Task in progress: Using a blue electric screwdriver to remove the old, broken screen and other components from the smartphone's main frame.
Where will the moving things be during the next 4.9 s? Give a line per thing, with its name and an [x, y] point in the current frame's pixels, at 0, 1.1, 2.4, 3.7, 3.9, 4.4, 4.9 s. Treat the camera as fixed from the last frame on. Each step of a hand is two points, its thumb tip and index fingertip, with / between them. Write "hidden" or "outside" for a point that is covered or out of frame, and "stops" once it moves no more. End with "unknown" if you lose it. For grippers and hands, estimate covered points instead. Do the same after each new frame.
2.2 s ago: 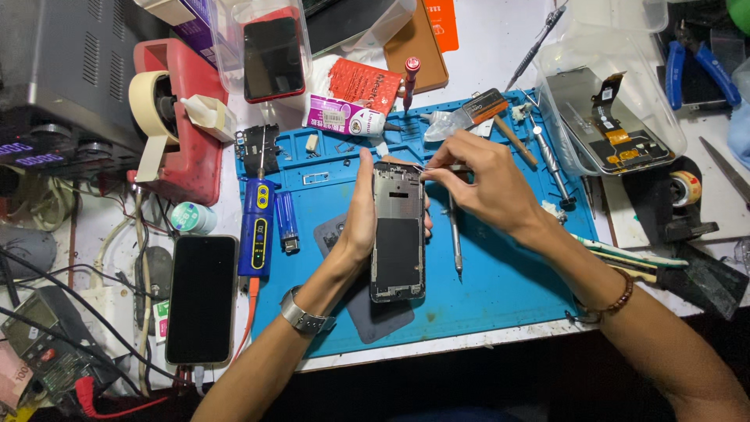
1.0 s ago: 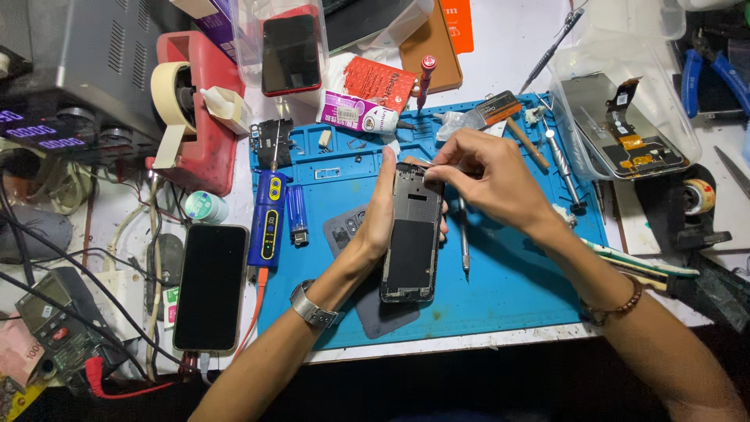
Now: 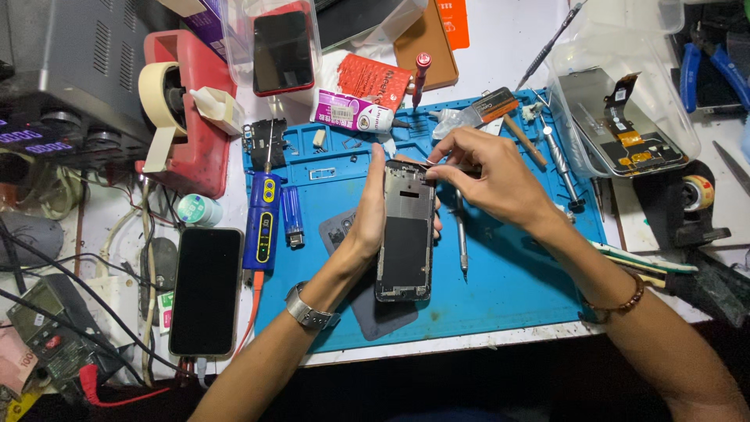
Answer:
smartphone main frame: [405, 231] [408, 234] [404, 234] [407, 237] [404, 242] stops
small thin metal pick: [431, 164] [430, 168] [439, 170] [459, 161] [466, 147] [430, 185] [445, 195]
left hand: [374, 153]/[437, 177] [374, 153]/[434, 179] [381, 152]/[435, 186] [383, 156]/[442, 206] [383, 153]/[444, 208] [384, 154]/[448, 221] [387, 151]/[444, 219]
right hand: [430, 172]/[431, 161] [429, 175]/[428, 165] [437, 177]/[438, 165] [446, 165]/[454, 164] [456, 148]/[472, 160] [427, 179]/[427, 177] [433, 178]/[440, 175]

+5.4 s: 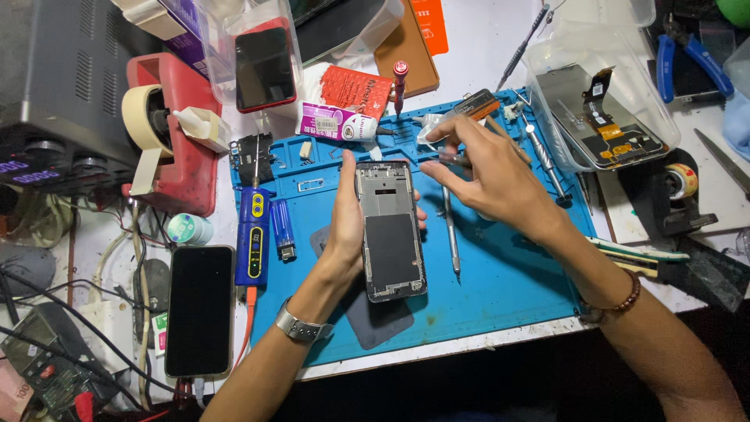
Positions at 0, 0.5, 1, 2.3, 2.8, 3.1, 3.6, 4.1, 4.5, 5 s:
small thin metal pick: [438, 148] [414, 175] [412, 183] [405, 178] [411, 190] [414, 196] [409, 177] [417, 174] [421, 182] [442, 179]
left hand: [345, 155]/[414, 179] [328, 161]/[399, 158] [328, 163]/[394, 156] [398, 180]/[401, 192] [395, 183]/[396, 195] [396, 188]/[398, 202] [395, 184]/[396, 199] [396, 184]/[404, 199] [399, 184]/[401, 206] [399, 185]/[407, 197]
right hand: [434, 162]/[432, 143] [421, 184]/[418, 183] [417, 189]/[414, 189] [412, 182]/[413, 183] [416, 190]/[416, 193] [420, 197]/[422, 200] [415, 185]/[416, 188] [408, 186]/[413, 179] [416, 182]/[422, 185] [429, 172]/[436, 177]

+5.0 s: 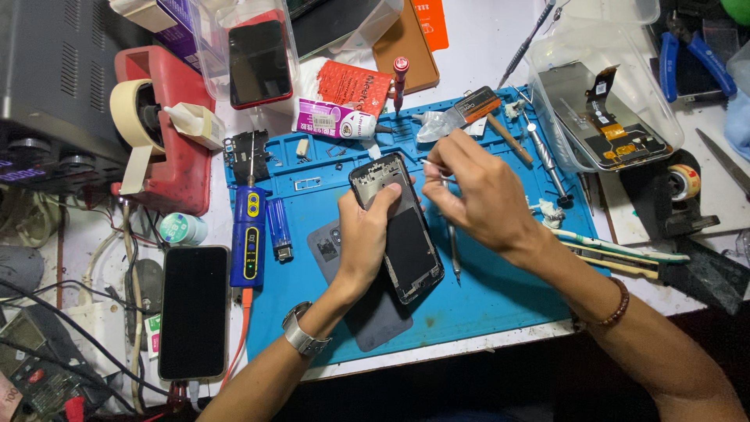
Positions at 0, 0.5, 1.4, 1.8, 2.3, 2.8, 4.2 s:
small thin metal pick: [441, 177] [433, 151] [414, 164] [413, 164] [407, 164] [417, 173] [426, 158]
left hand: [397, 182]/[405, 195] [414, 188]/[416, 199] [398, 185]/[406, 189] [400, 187]/[405, 197] [401, 190]/[404, 205] [402, 190]/[405, 203] [417, 185]/[424, 198]
right hand: [428, 169]/[435, 175] [426, 162]/[430, 163] [418, 171]/[417, 173] [417, 171]/[416, 174] [412, 168]/[412, 170] [421, 177]/[422, 179] [420, 165]/[422, 169]

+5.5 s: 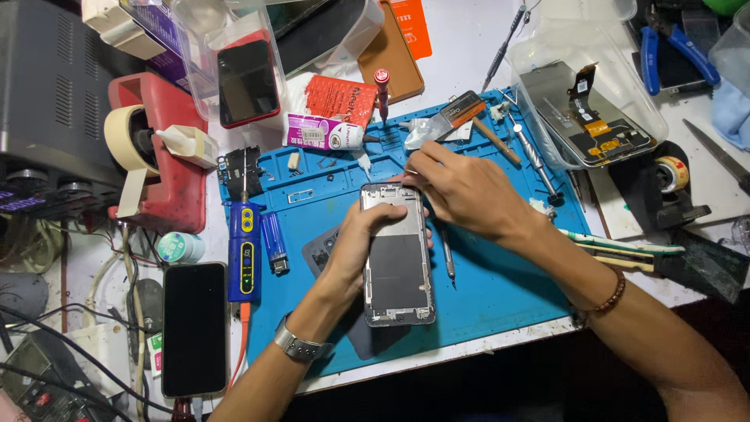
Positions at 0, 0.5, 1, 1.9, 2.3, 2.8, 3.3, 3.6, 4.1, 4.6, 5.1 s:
small thin metal pick: [410, 173] [422, 161] [435, 148] [415, 175] [398, 179] [410, 174] [410, 172] [413, 176] [419, 168] [419, 172] [414, 165]
left hand: [423, 206]/[416, 197] [418, 207]/[410, 199] [410, 200]/[394, 195] [406, 197]/[392, 191] [407, 199]/[400, 194] [407, 198]/[397, 195] [406, 199]/[401, 197] [405, 201]/[402, 202] [413, 201]/[406, 205] [416, 201]/[406, 205] [410, 206]/[401, 207]
right hand: [415, 175]/[414, 175] [424, 172]/[416, 175] [417, 171]/[429, 158] [417, 180]/[416, 179] [402, 179]/[404, 179] [411, 176]/[412, 177] [408, 175]/[411, 175] [411, 175]/[414, 176] [419, 174]/[419, 174] [418, 176]/[420, 176] [410, 185]/[412, 168]

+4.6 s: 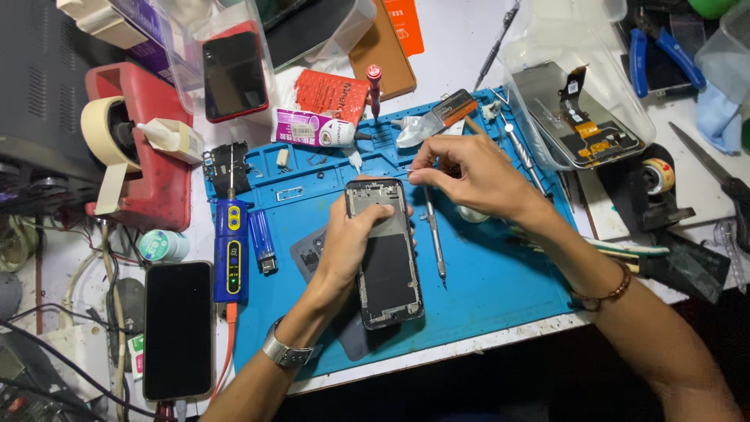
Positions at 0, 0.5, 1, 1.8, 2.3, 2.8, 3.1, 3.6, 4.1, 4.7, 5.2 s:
smartphone main frame: [384, 253] [383, 251] [387, 256] [327, 208] [327, 211] [327, 211] [328, 212] [325, 212] [329, 213] stops
small thin metal pick: [412, 171] [408, 164] [398, 185] [390, 196] [397, 208] [393, 211] [389, 210] [391, 211] [384, 209] [383, 201] [377, 204]
left hand: [411, 201]/[400, 205] [405, 207]/[395, 207] [416, 210]/[409, 212] [308, 176]/[285, 145] [313, 178]/[285, 155] [314, 173]/[290, 163] [313, 169]/[288, 164] [319, 170]/[292, 165] [317, 178]/[292, 168] stops
right hand: [412, 175]/[414, 175] [404, 184]/[406, 167] [406, 177]/[412, 181] [396, 199]/[401, 202] [405, 215]/[407, 215] [400, 213]/[402, 214] [397, 211]/[400, 214] [400, 212]/[401, 216] [393, 213]/[393, 216] [387, 206]/[396, 214] [381, 206]/[389, 213]

